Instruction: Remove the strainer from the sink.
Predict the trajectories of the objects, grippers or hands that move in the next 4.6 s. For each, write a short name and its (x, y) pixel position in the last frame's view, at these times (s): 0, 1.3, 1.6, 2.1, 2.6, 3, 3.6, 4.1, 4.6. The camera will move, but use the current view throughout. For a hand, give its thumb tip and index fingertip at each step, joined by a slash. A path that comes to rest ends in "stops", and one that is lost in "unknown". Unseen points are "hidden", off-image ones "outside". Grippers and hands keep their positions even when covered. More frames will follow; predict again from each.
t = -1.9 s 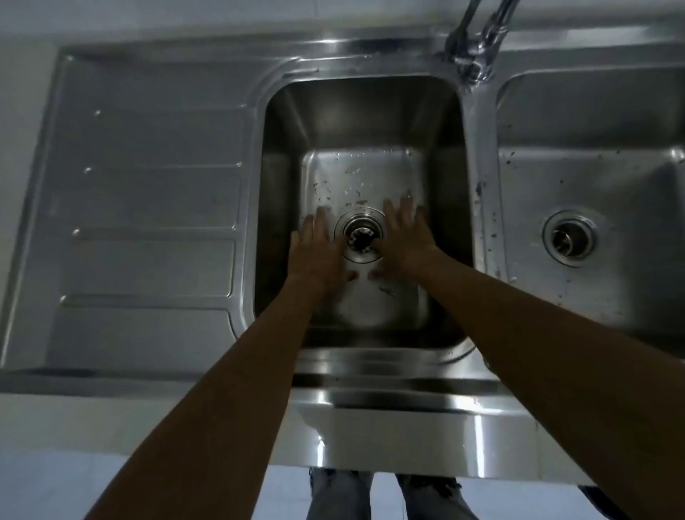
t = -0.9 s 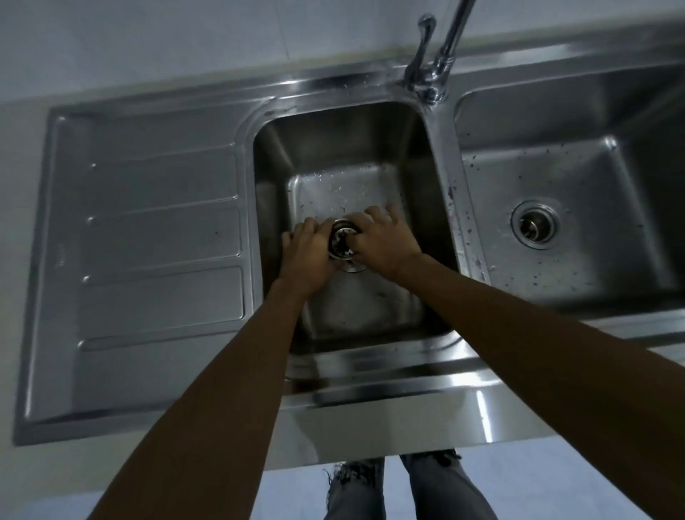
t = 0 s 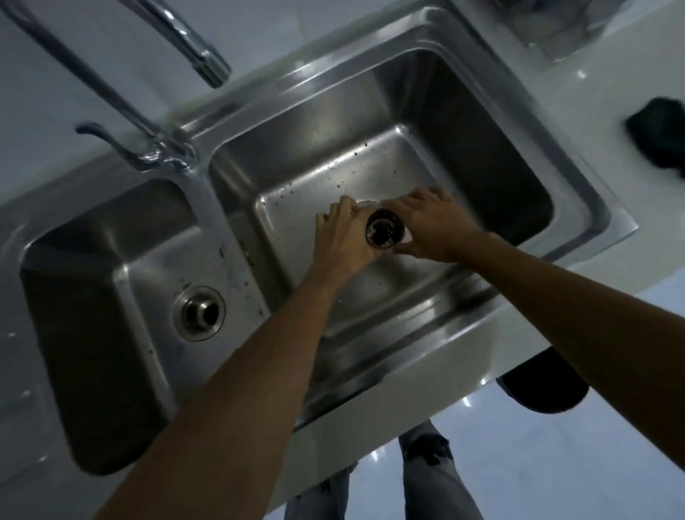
metal sink strainer basket: (383, 229) hidden hidden (419, 224) stops
metal sink strainer basket: (371, 225) (371, 225) (373, 221) (356, 240) (356, 239) (416, 214) (416, 214) (416, 214) (374, 239)
thin red toothpick: hidden hidden hidden hidden hidden (577, 12) (594, 4) outside (452, 212)
left hand: (395, 250)/(374, 209) (373, 248)/(344, 203) (377, 241)/(361, 205) (358, 256)/(347, 229) (362, 261)/(340, 219) (456, 161)/(430, 116) (529, 101)/(501, 74) (469, 143)/(440, 116) (374, 264)/(358, 222)
right hand: (388, 251)/(384, 203) (383, 230)/(385, 224) (375, 234)/(379, 222) (355, 257)/(355, 218) (357, 252)/(354, 214) (474, 124)/(479, 95) (586, 48)/outside (583, 26)/outside (443, 211)/(437, 205)

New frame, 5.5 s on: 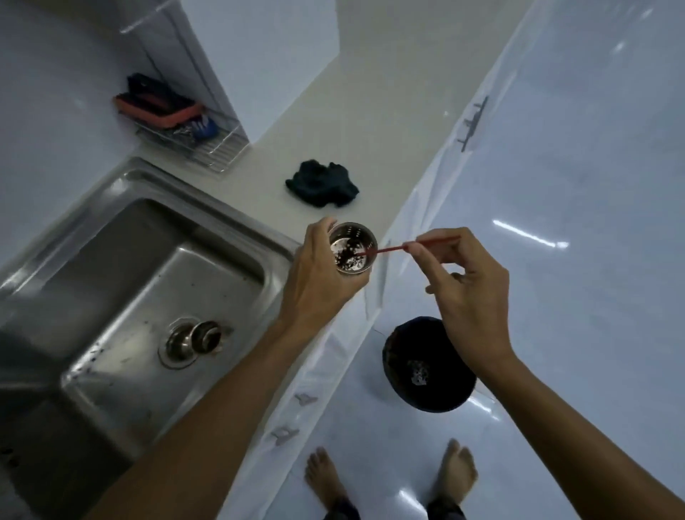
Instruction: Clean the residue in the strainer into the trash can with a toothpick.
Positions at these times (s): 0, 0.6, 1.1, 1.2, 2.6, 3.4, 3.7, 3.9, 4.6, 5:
metal sink strainer basket: (351, 248) (471, 334) (457, 357) (458, 357) (459, 368) (459, 359) (452, 363) (447, 365) (450, 367) (449, 371)
thin red toothpick: (405, 248) (490, 345) (475, 365) (469, 366) (477, 382) (471, 375) (464, 378) (468, 377) (470, 378) (468, 383)
left hand: (375, 269)/(335, 220) (473, 350)/(458, 322) (458, 373)/(446, 348) (459, 375)/(446, 349) (447, 384)/(445, 356) (453, 377)/(447, 351) (442, 381)/(439, 352) (438, 381)/(433, 353) (443, 383)/(435, 355) (443, 386)/(434, 358)
right hand: (418, 243)/(424, 241) (493, 349)/(490, 343) (476, 369)/(475, 365) (469, 372)/(467, 366) (481, 384)/(479, 385) (473, 380)/(471, 376) (466, 383)/(465, 379) (469, 385)/(468, 380) (470, 384)/(471, 379) (471, 388)/(470, 385)

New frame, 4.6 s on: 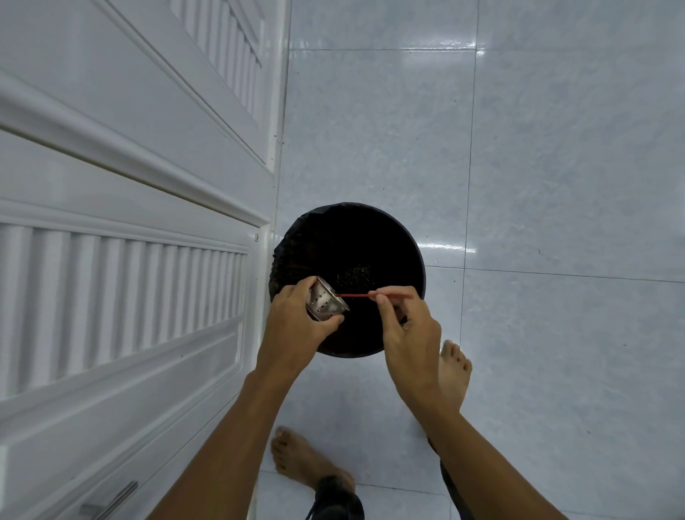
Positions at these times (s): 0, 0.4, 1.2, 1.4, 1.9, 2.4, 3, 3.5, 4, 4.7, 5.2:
metal sink strainer basket: (325, 299) (328, 307) (334, 308) (330, 316) (337, 303) (352, 291) (341, 302) (322, 328) (87, 176) hidden hidden
thin red toothpick: (370, 296) (374, 302) (371, 304) (394, 291) (393, 297) (382, 296) (387, 296) (385, 301) (405, 79) hidden hidden
left hand: (342, 316)/(314, 274) (343, 320)/(314, 281) (351, 322)/(319, 281) (346, 330)/(317, 287) (360, 315)/(328, 271) (364, 307)/(334, 262) (356, 311)/(321, 272) (345, 334)/(313, 310) (340, 239)/(230, 168) unknown
right hand: (380, 299)/(378, 291) (384, 304)/(384, 297) (382, 303)/(381, 297) (408, 290)/(407, 289) (406, 302)/(404, 290) (395, 307)/(396, 293) (397, 301)/(397, 292) (395, 302)/(397, 295) (464, 70)/(455, 59) unknown

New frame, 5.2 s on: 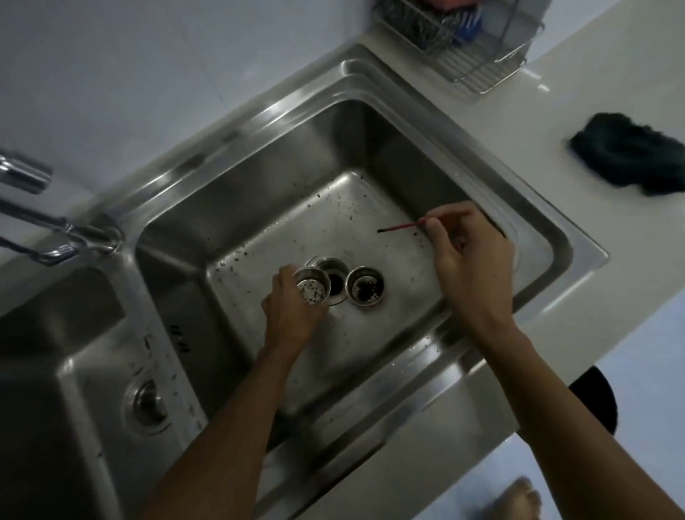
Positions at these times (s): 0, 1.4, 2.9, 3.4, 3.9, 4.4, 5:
metal sink strainer basket: (365, 286) (384, 238) (557, 399) (550, 395) (535, 397) (536, 395) (546, 388)
metal sink strainer basket: (310, 287) (311, 309) hidden hidden hidden hidden hidden
thin red toothpick: (420, 223) (541, 235) (630, 445) (625, 439) (610, 442) (607, 442) (620, 435)
left hand: (327, 304)/(300, 270) (413, 271)/(395, 218) (599, 436)/(601, 397) (592, 428)/(593, 389) (575, 429)/(583, 386) (575, 428)/(574, 394) (584, 425)/(595, 396)
right hand: (432, 215)/(432, 212) (563, 234)/(559, 230) (637, 454)/(634, 447) (633, 449)/(630, 443) (611, 444)/(616, 442) (613, 447)/(615, 445) (633, 444)/(627, 439)

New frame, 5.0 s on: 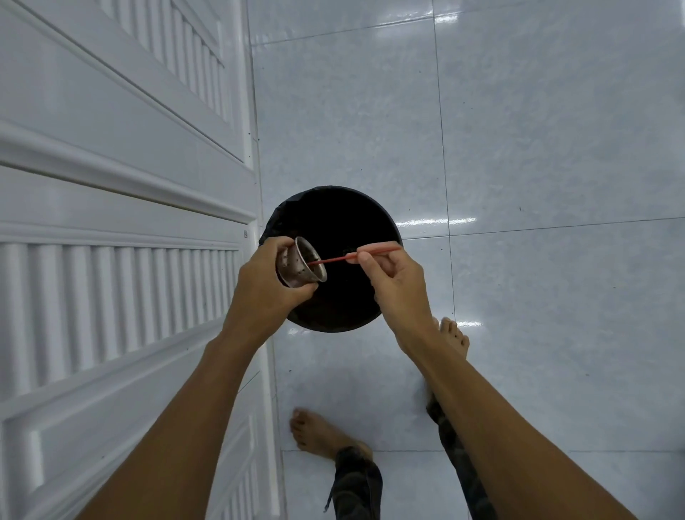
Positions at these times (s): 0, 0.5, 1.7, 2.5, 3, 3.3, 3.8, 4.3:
metal sink strainer basket: (301, 264) (288, 264) (310, 287) (304, 274) (305, 279) (306, 297) (297, 288) hidden
thin red toothpick: (349, 257) (332, 270) (342, 282) (331, 270) (333, 277) (333, 290) (365, 270) hidden
left hand: (319, 288)/(298, 244) (314, 281)/(278, 248) (325, 306)/(301, 272) (326, 296)/(297, 260) (325, 299)/(298, 261) (321, 311)/(295, 277) (324, 308)/(284, 270) unknown
right hand: (363, 253)/(360, 250) (343, 274)/(340, 267) (349, 280)/(346, 276) (337, 267)/(335, 266) (345, 271)/(345, 265) (345, 284)/(344, 280) (382, 267)/(380, 262) unknown

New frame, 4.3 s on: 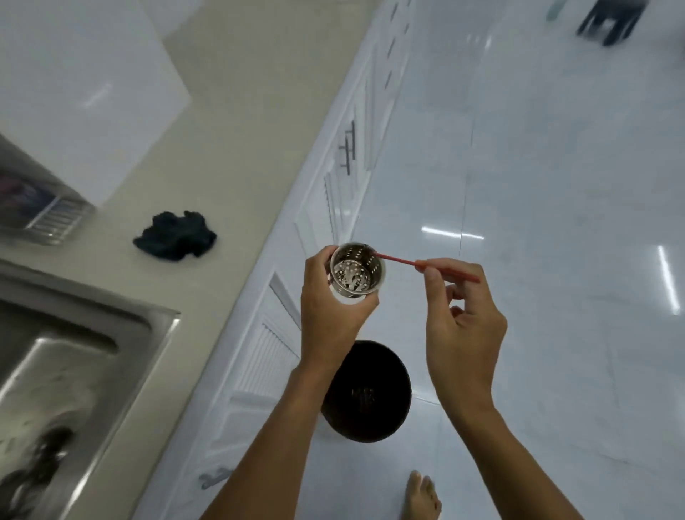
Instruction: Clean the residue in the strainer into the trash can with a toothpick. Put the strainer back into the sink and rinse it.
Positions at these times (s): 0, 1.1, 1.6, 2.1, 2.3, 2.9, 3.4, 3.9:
metal sink strainer basket: (355, 271) outside (13, 460) (8, 461) stops
thin red toothpick: (418, 264) outside outside outside outside outside outside outside
left hand: (380, 291)/(343, 249) outside (54, 455)/(21, 438) (24, 426)/outside outside (6, 263)/outside outside outside
right hand: (432, 272)/(429, 264) outside outside outside outside outside outside outside

